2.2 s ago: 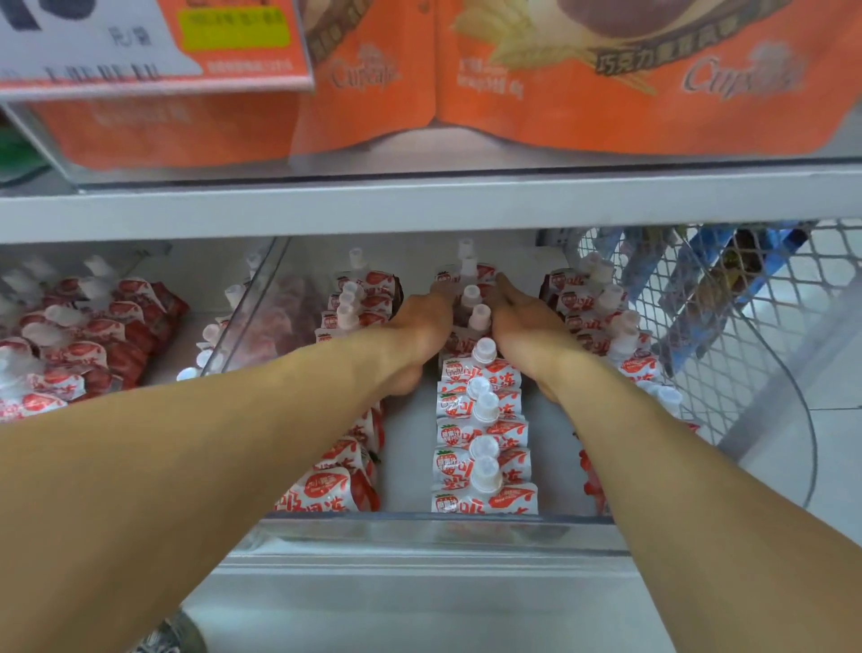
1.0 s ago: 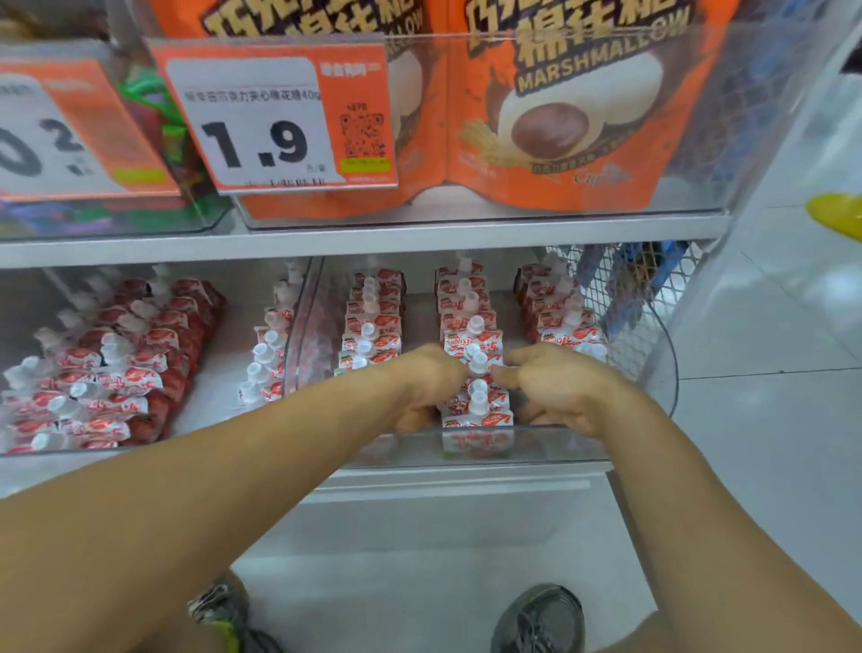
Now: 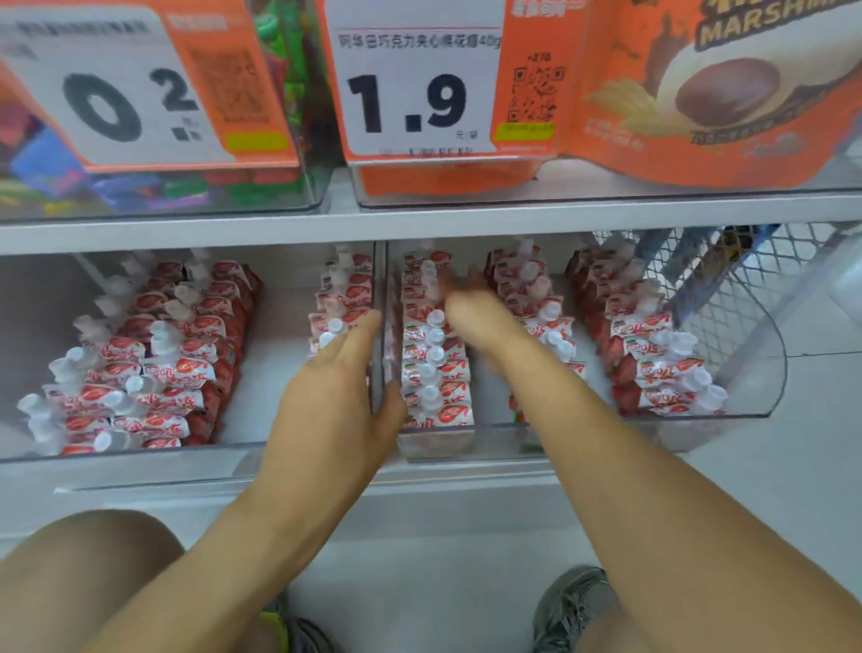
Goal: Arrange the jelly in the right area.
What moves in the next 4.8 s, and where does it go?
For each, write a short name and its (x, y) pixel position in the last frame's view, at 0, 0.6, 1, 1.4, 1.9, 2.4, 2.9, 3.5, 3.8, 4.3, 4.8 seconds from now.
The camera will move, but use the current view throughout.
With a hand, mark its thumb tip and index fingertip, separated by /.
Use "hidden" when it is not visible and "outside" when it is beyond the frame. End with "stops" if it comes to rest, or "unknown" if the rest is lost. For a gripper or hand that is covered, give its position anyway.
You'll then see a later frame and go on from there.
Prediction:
row of red-and-white jelly pouches: (434, 343) (421, 344) (417, 344) (409, 347) (411, 324) stops
row of red-and-white jelly pouches: (342, 310) (342, 310) (342, 310) (342, 310) (342, 310) (342, 310) (342, 310) (342, 338) (348, 343) (356, 349) (352, 341)
left hand: (398, 396)/(386, 317) (388, 383)/(371, 295) (389, 384)/(365, 298) (389, 383)/(367, 300) (387, 392)/(369, 309) (466, 454)/(502, 429) (299, 460)/(304, 431) (308, 398)/(321, 391) (323, 260)/(348, 286) (337, 256)/(348, 271) (301, 265)/(292, 283)
right hand: (439, 270)/(453, 272) (419, 245)/(412, 279) (411, 253)/(410, 275) (407, 310)/(426, 326) (451, 342)/(453, 342) (584, 429)/(594, 420) (525, 441)/(509, 431) (362, 375)/(340, 345) (362, 380)/(355, 320) stops

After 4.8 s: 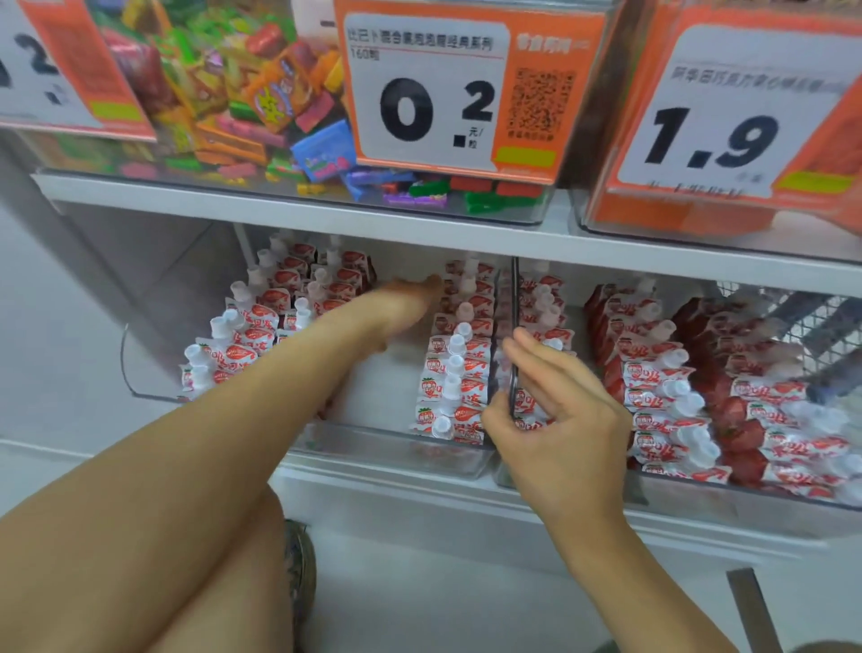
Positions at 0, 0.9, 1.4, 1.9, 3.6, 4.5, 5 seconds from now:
row of red-and-white jelly pouches: (458, 350) (462, 351) (462, 330) stops
row of red-and-white jelly pouches: (327, 294) (327, 294) (306, 334) (306, 337) (370, 347) stops
left hand: (443, 270)/(419, 284) (458, 364)/(422, 393) (281, 400)/(289, 336) (272, 407)/(290, 347) (344, 272)/(336, 276) (363, 266)/(363, 255) (355, 266)/(373, 273)
right hand: (500, 395)/(506, 338) (496, 391)/(507, 336) (277, 396)/(308, 299) (285, 411)/(301, 305) (381, 279)/(375, 281) (389, 277)/(390, 271) (384, 279)/(364, 290)

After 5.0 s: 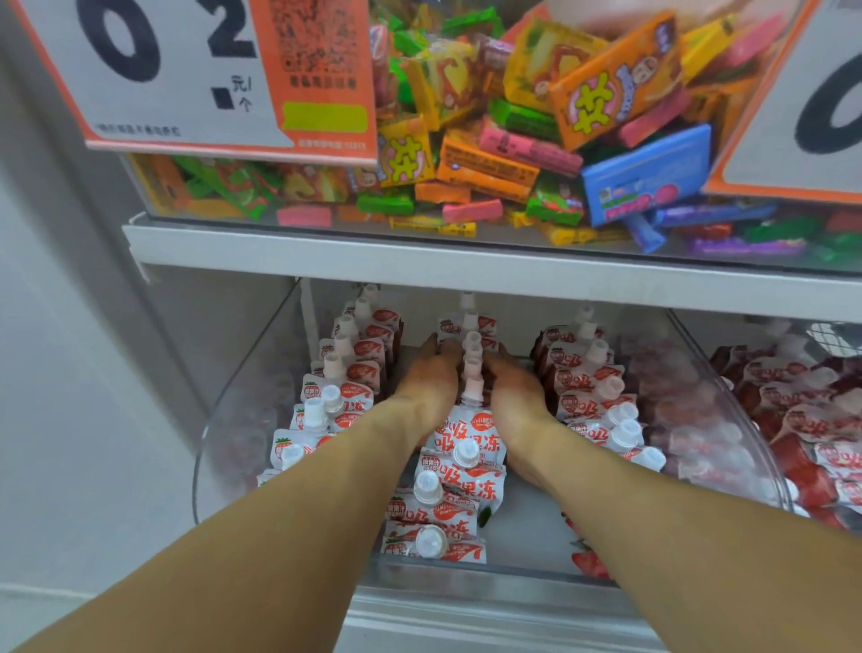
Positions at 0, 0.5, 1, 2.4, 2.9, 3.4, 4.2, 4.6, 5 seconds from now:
left hand: (450, 336)/(463, 343) (463, 432)/(411, 469) (503, 520)/(447, 493) (439, 382)/(431, 423) (453, 325)/(473, 346) (457, 327)/(480, 345) (463, 457)/(431, 491) (464, 477)/(438, 509) (459, 458)/(439, 465)
right hand: (482, 350)/(456, 364) (473, 437)/(471, 464) (490, 490)/(484, 484) (489, 380)/(485, 406) (490, 327)/(471, 344) (486, 344)/(466, 343) (469, 418)/(470, 434) (470, 450)/(463, 462) (507, 322)/(503, 321)

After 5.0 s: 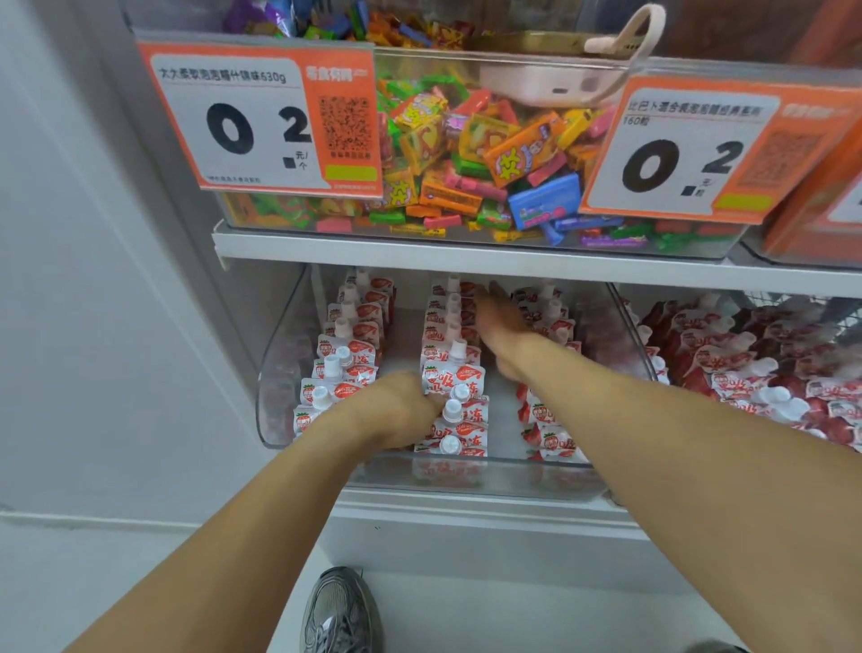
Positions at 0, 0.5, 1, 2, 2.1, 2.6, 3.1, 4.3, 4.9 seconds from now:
row of red-and-white jelly pouches: (454, 370) (453, 372) (454, 374) (453, 367) (454, 369) (448, 350) stops
left hand: (443, 390)/(429, 398) (434, 348)/(426, 370) (437, 297)/(460, 305) (464, 391)/(448, 414) (465, 390)/(456, 415) (291, 401)/(300, 341) (282, 391)/(281, 411) (335, 358)/(324, 339) (419, 460)/(425, 465)
right hand: (481, 287)/(480, 285) (465, 288)/(448, 308) (474, 297)/(451, 308) (443, 386)/(441, 395) (445, 388)/(441, 399) (355, 282)/(373, 298) (355, 278)/(367, 286) (404, 428)/(405, 373) (520, 483)/(492, 453)

